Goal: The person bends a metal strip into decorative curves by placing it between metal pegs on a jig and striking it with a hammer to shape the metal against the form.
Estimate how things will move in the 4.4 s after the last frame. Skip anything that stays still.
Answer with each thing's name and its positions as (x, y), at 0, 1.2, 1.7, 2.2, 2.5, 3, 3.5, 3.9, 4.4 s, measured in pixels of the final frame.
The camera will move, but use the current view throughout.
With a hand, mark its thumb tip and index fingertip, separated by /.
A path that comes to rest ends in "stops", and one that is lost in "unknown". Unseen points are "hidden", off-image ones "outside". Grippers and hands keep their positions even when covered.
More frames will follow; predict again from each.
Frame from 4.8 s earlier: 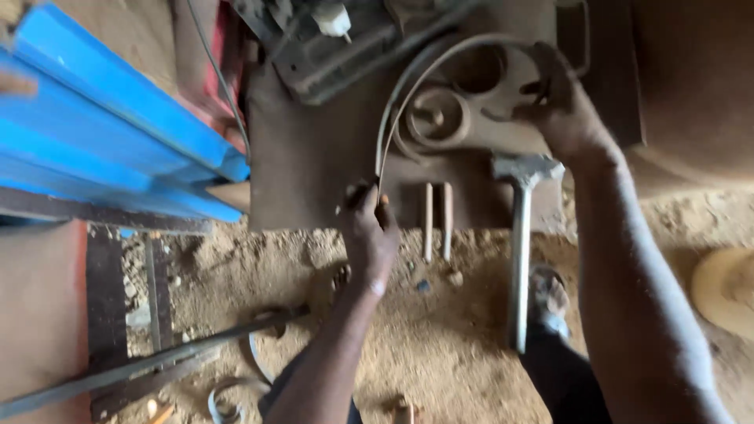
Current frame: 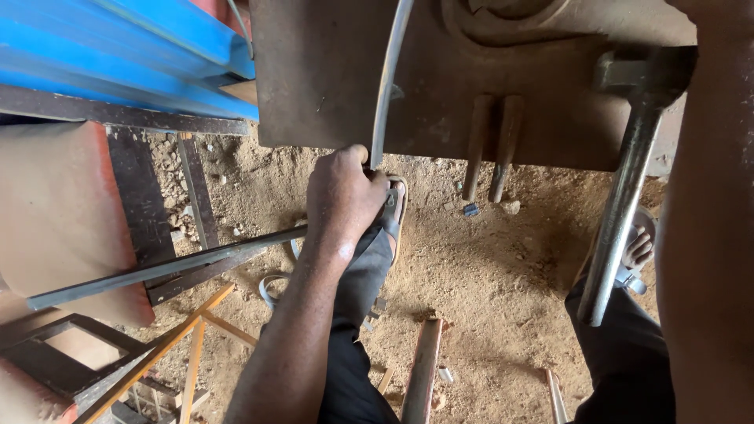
curved metal strip with scrolled end: (398, 29) outside outside outside outside (446, 136) (482, 187) (515, 163) (517, 147)
steel-handled hammer: (630, 159) (630, 159) (630, 159) (630, 159) (630, 159) (630, 159) (630, 159) (651, 121) outside
left hand: (380, 168)/(371, 171) (383, 162)/(365, 167) (384, 160)/(365, 166) (384, 158)/(363, 166) (380, 142)/(368, 151) (429, 206)/(415, 158) (466, 188)/(467, 201) (468, 164)/(465, 173) (453, 144)/(454, 144)

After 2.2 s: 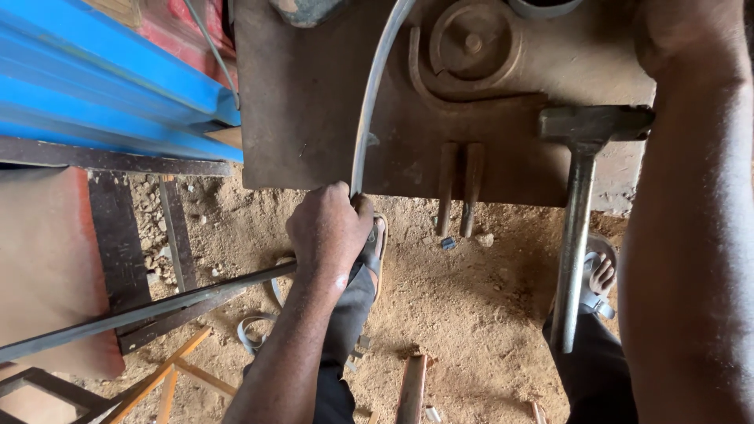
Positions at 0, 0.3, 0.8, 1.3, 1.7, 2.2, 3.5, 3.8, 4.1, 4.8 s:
curved metal strip with scrolled end: (396, 18) outside (422, 179) (459, 222) (488, 198) (488, 184) (477, 191) (470, 229) (462, 234) (492, 213)
steel-handled hammer: (580, 203) (580, 203) (580, 203) (580, 203) (603, 162) (736, 268) (719, 240) (684, 237) (679, 230) (665, 242)
left hand: (368, 197)/(348, 204) (364, 183)/(352, 191) (410, 241)/(396, 199) (445, 223)/(446, 235) (445, 200)/(443, 208) (431, 182)/(432, 182) (437, 179)/(440, 181) (434, 200)/(439, 199) (426, 203)/(429, 213) (456, 194)/(461, 192)

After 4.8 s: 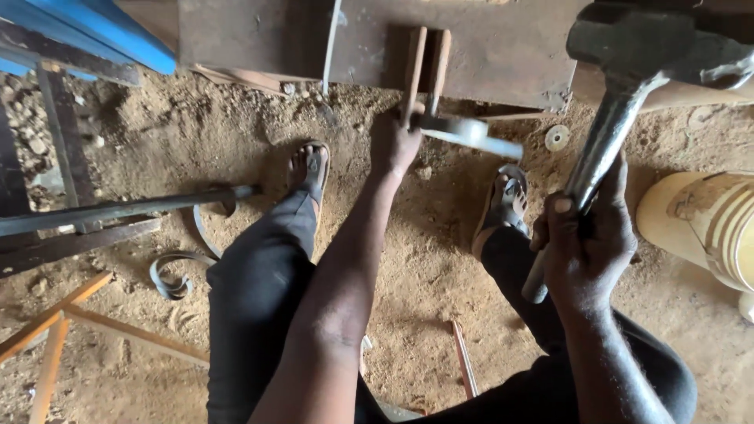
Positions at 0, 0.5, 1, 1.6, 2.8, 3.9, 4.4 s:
curved metal strip with scrolled end: (454, 130) (451, 116) (470, 114) (479, 110) (439, 97) outside outside
steel-handled hammer: (613, 124) (622, 137) (627, 148) (615, 160) (547, 94) stops
left hand: (421, 110)/(425, 109) (413, 97)/(414, 94) (428, 93)/(433, 89) (441, 91)/(449, 89) (408, 129)/(394, 140) (363, 39)/(351, 28) (385, 70)/(369, 69)
right hand: (561, 195)/(614, 148) (556, 212)/(607, 175) (549, 208)/(570, 186) (539, 210)/(572, 178) (545, 160)/(564, 91) outside outside

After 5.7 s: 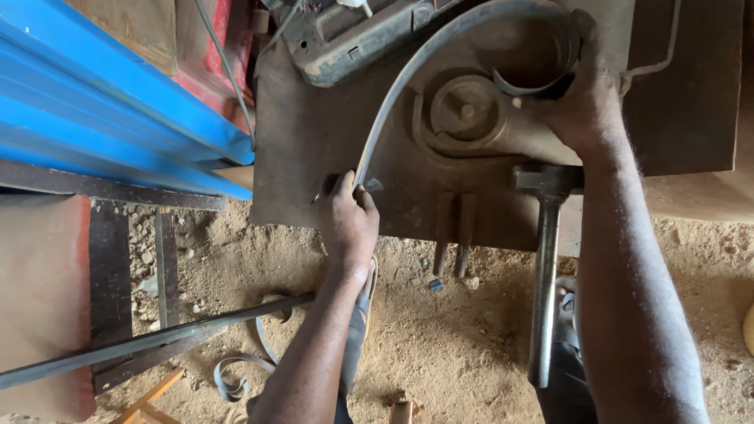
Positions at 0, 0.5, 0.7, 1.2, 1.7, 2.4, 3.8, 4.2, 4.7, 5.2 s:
curved metal strip with scrolled end: (430, 45) (399, 82) (401, 86) (411, 67) (419, 56) (417, 58) (420, 54) (444, 30) (431, 261) (471, 244)
left hand: (361, 189)/(354, 175) (350, 228)/(347, 224) (354, 224)/(348, 224) (356, 225)/(348, 226) (353, 226)/(347, 231) (353, 227)/(349, 235) (355, 225)/(346, 232) (349, 230)/(343, 234) (411, 267)/(416, 256) (446, 247)/(446, 247)
right hand: (514, 106)/(577, 13) (542, 96)/(565, 58) (545, 96)/(559, 73) (548, 90)/(584, 48) (522, 96)/(573, 35) (518, 94)/(571, 31) (558, 92)/(580, 22) (610, 46)/(619, 21) (493, 301)/(487, 272) (538, 278)/(557, 266)

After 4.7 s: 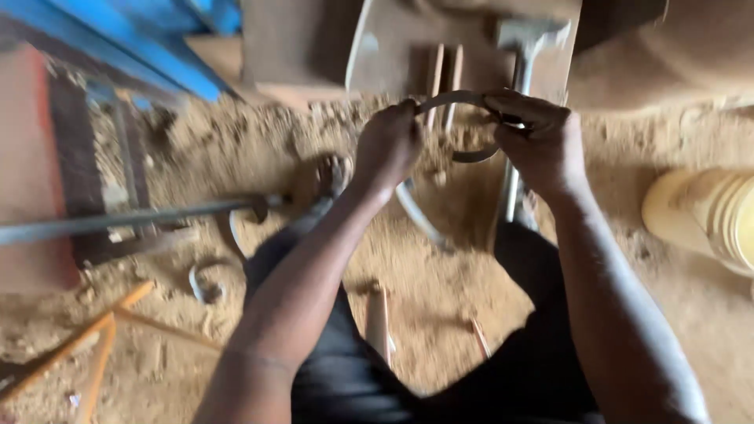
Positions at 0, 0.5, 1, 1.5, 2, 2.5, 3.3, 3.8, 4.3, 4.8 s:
curved metal strip with scrolled end: (434, 102) (458, 114) (470, 106) (468, 114) (483, 111) (562, 98) (429, 200) outside outside outside
steel-handled hammer: (522, 82) (522, 82) (587, 82) (537, 120) (581, 97) (497, 111) (538, 87) stops
left hand: (410, 119)/(414, 111) (435, 121)/(434, 123) (425, 104)/(417, 87) (424, 103)/(422, 92) (460, 109)/(471, 111) (470, 96)/(479, 94) (413, 153)/(418, 150) (417, 108)/(420, 97) (353, 33)/(349, 27) (359, 35)/(360, 30)
right hand: (496, 126)/(492, 93) (526, 126)/(544, 111) (546, 175)/(584, 142) (519, 194)/(553, 159) (533, 186)/(582, 147) (503, 187)/(517, 157) (523, 153)/(526, 108) outside outside outside

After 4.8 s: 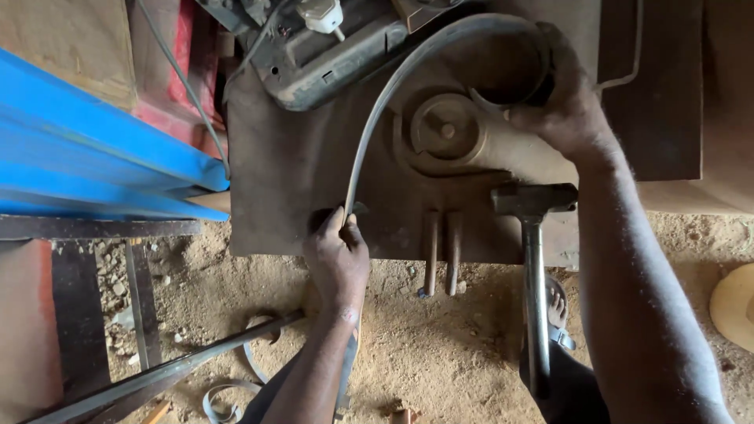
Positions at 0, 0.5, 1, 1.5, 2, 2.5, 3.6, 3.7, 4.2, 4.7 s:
curved metal strip with scrolled end: (421, 52) (417, 57) (411, 59) (413, 58) (414, 59) (401, 80) (378, 116) (379, 113) (387, 98) (393, 88)
left hand: (351, 216)/(353, 210) (353, 218)/(346, 205) (351, 218)/(341, 205) (351, 217)/(343, 204) (353, 218)/(349, 211) (356, 229)/(347, 221) (350, 267)/(345, 265) stops
right hand: (511, 116)/(543, 23) (505, 119)/(551, 25) (501, 118)/(548, 30) (500, 118)/(546, 22) (503, 118)/(549, 22) (507, 121)/(553, 32) (514, 113)/(522, 88) (514, 113)/(525, 85) (512, 115)/(528, 75) (508, 118)/(538, 56)

